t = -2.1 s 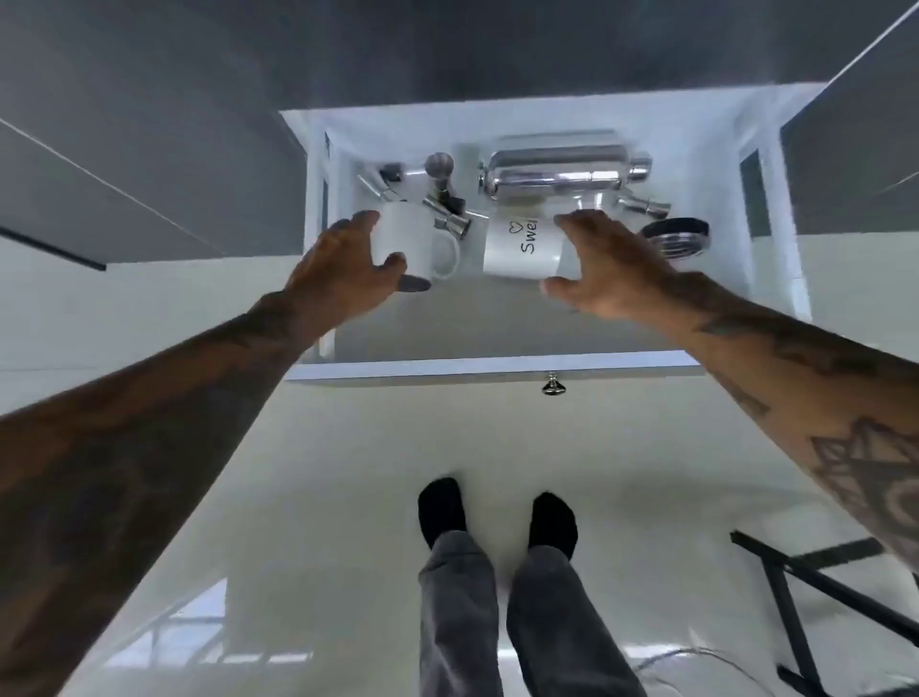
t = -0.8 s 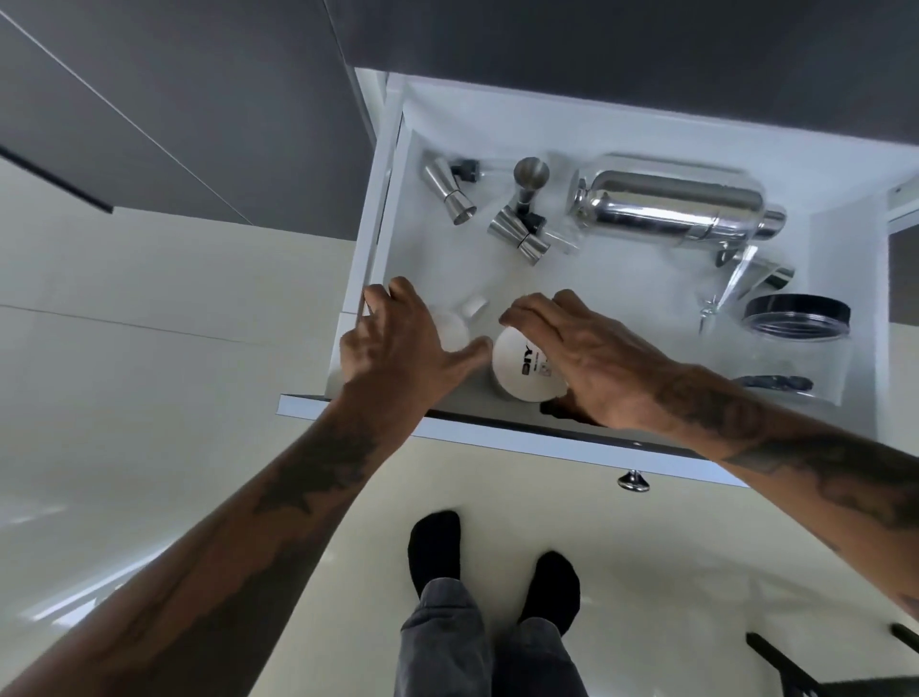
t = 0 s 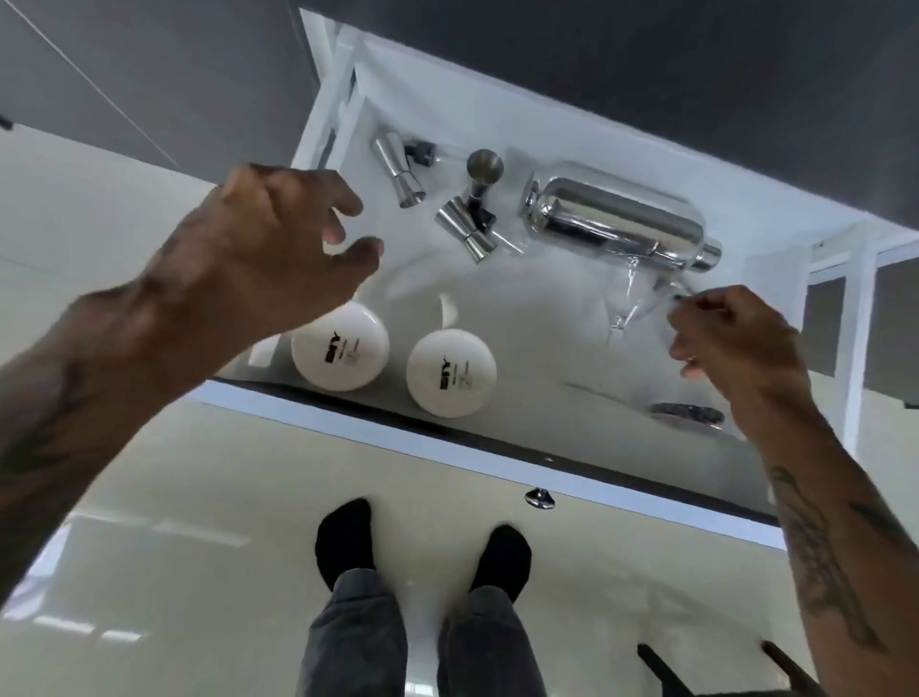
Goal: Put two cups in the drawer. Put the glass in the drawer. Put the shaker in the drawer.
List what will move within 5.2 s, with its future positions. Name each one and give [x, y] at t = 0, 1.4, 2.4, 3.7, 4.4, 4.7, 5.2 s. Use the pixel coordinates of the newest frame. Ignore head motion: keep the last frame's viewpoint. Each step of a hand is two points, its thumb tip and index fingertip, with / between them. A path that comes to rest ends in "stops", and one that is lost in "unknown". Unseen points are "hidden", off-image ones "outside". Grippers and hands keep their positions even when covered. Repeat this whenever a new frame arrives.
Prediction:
clear stemmed glass: [632, 299] [678, 369] [568, 396] stops
clear jar with black lid: [692, 395] [692, 395] [743, 358] [662, 451] stops
steel cocktail shaker: [620, 220] [620, 220] [620, 220] [609, 229] [514, 160] [334, 133] [375, 139]
steel jigger: [465, 230] [465, 230] [465, 230] [465, 230] [431, 246] [413, 255] [461, 271]
clear dropper bottle with black cap: [497, 230] [497, 230] [497, 230] [497, 230] [458, 228] [441, 227] hidden
left hand: [386, 239]/[365, 209] [578, 258]/[560, 330] [840, 313]/[814, 304] [595, 263]/[640, 177] [527, 261]/[463, 94] [391, 222]/[286, 105] [400, 212]/[318, 83]
right hand: [670, 308]/[669, 308] [743, 356]/[701, 333] [788, 297]/[812, 331] [699, 248]/[701, 261] [474, 296]/[532, 150] [395, 292]/[385, 224] [486, 254]/[489, 218]

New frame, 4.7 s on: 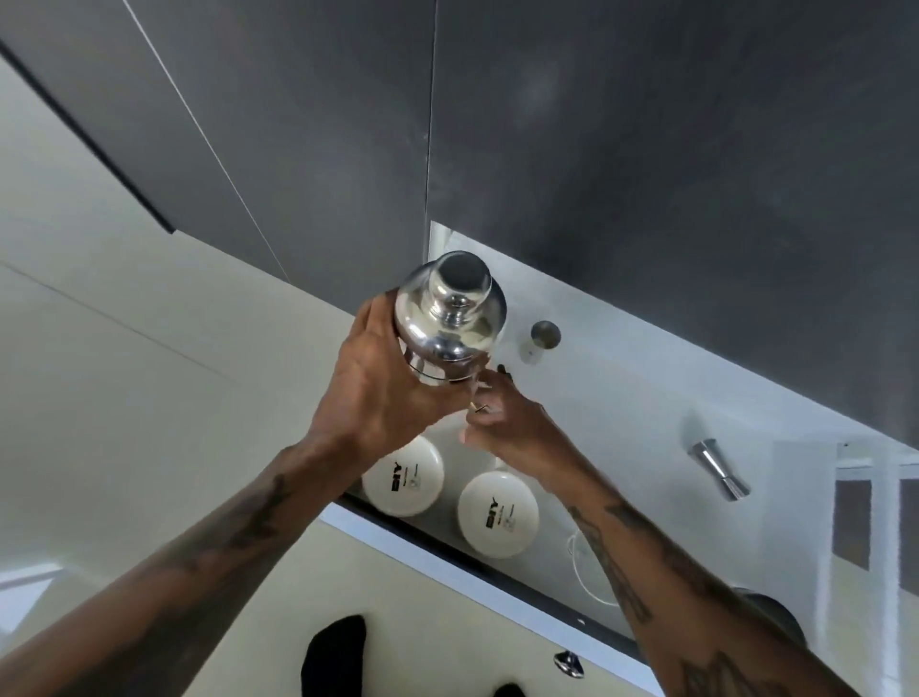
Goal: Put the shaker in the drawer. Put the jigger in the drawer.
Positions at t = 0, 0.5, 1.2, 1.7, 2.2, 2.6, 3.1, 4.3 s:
steel cocktail shaker: [449, 315] [474, 316] [486, 320] [462, 330] stops
steel jigger: [481, 398] [522, 421] [583, 456] [583, 456] [626, 466] [609, 456] [644, 450] [685, 626]
steel jigger: [543, 338] [543, 338] [543, 338] [543, 338] [543, 338] [543, 338] [543, 338] [669, 623]
clear dropper bottle with black cap: [504, 375] hidden hidden hidden [621, 433] [688, 449] [707, 450] [707, 450]
left hand: [482, 388]/[422, 294] [486, 376]/[444, 278] [488, 374]/[461, 297] [451, 398]/[405, 337] [624, 463]/[622, 441] [604, 491]/[586, 453] [651, 444]/[621, 398] [661, 593]/[668, 588]
right hand: [462, 429]/[463, 370] [539, 403]/[544, 372] [467, 337]/[483, 270] [475, 354]/[494, 267] [653, 456]/[634, 418] [703, 474]/[703, 442] [628, 462]/[632, 429] [717, 628]/[691, 591]

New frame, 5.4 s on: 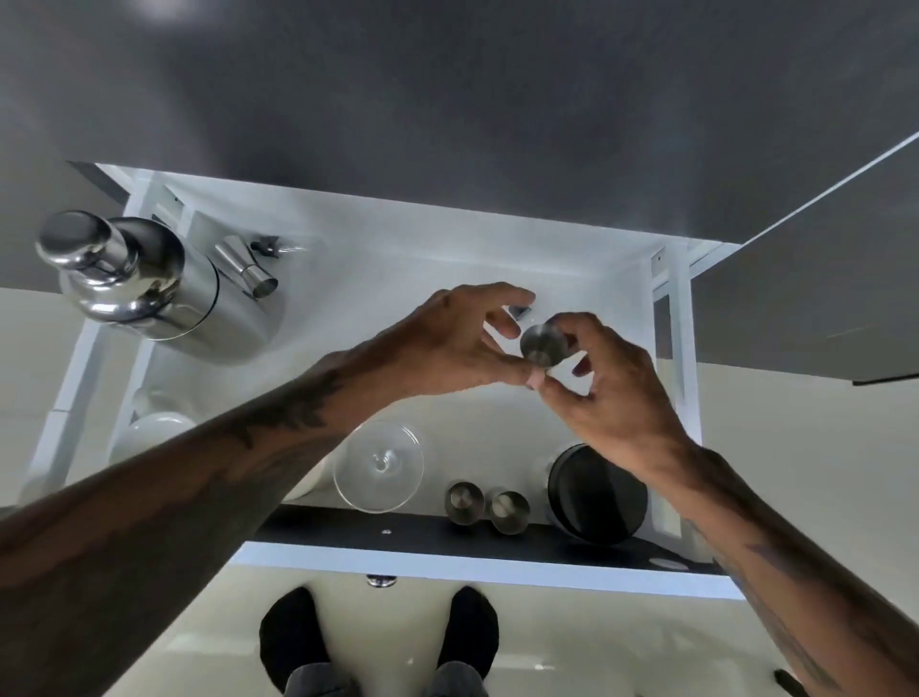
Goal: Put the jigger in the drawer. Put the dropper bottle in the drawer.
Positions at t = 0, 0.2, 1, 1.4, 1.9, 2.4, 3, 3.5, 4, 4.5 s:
steel jigger: [246, 267] [246, 267] [246, 267] [262, 270] [501, 418] [513, 474] stops
steel jigger: [544, 345] [478, 412] [462, 464] stops
clear dropper bottle with black cap: [279, 247] [279, 247] [279, 247] [279, 247] [279, 247] [279, 247] [359, 271] [427, 275] [476, 396] [472, 425]
clear dropper bottle with black cap: [520, 312] [520, 312] [520, 312] [520, 312] [520, 312] [520, 312] [520, 312] [515, 314] [520, 412] [513, 436]
left hand: [541, 375]/[534, 306] [478, 447]/[490, 392] [386, 331]/[390, 312] [198, 448]/[216, 412] [249, 482]/[258, 451] [277, 481]/[288, 449] [297, 316]/[287, 289] [445, 303]/[443, 282] [476, 425]/[489, 400] [455, 443]/[484, 420]
right hand: [533, 373]/[543, 333] [490, 427]/[479, 398] [424, 287]/[416, 281] [229, 276]/[236, 250] [498, 435]/[483, 409] [531, 489]/[485, 436] [371, 293]/[361, 262] [519, 299]/[538, 274] [516, 436]/[510, 406] [524, 443]/[500, 421]

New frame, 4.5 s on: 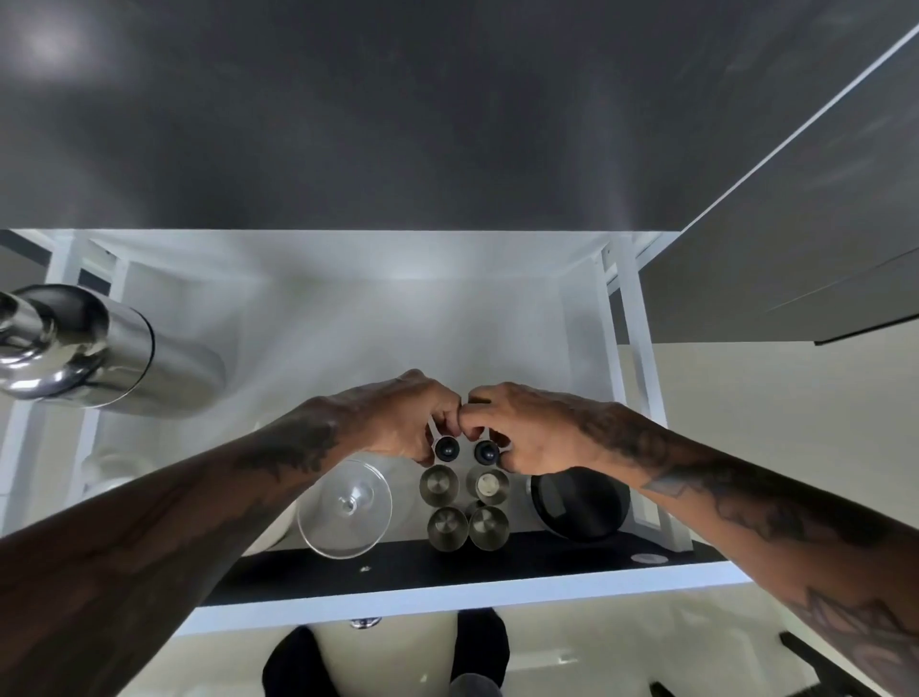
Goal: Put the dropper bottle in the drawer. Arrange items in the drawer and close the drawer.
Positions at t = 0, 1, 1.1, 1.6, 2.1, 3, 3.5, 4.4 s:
steel cocktail shaker: [79, 349] [79, 349] [79, 349] [273, 347] [275, 360] [234, 386] [165, 400] [165, 400]
clear dropper bottle with black cap: [488, 448] hidden hidden [463, 450] stops
white drawer: [359, 410] [359, 410] [359, 410] [359, 410] [359, 410] [359, 410] [359, 410] [354, 333]
left hand: [430, 464]/[457, 436] outside [26, 424]/outside [60, 368]/[79, 358] [96, 426]/[114, 418] [156, 399]/[153, 360] [205, 493]/[211, 429] [289, 451]/[264, 389]
right hand: [499, 454]/[473, 435] [292, 386]/[300, 307] outside [344, 346]/[327, 311] [348, 370]/[341, 332] [379, 348]/[403, 313] [392, 412]/[419, 352] [439, 435]/[446, 418]

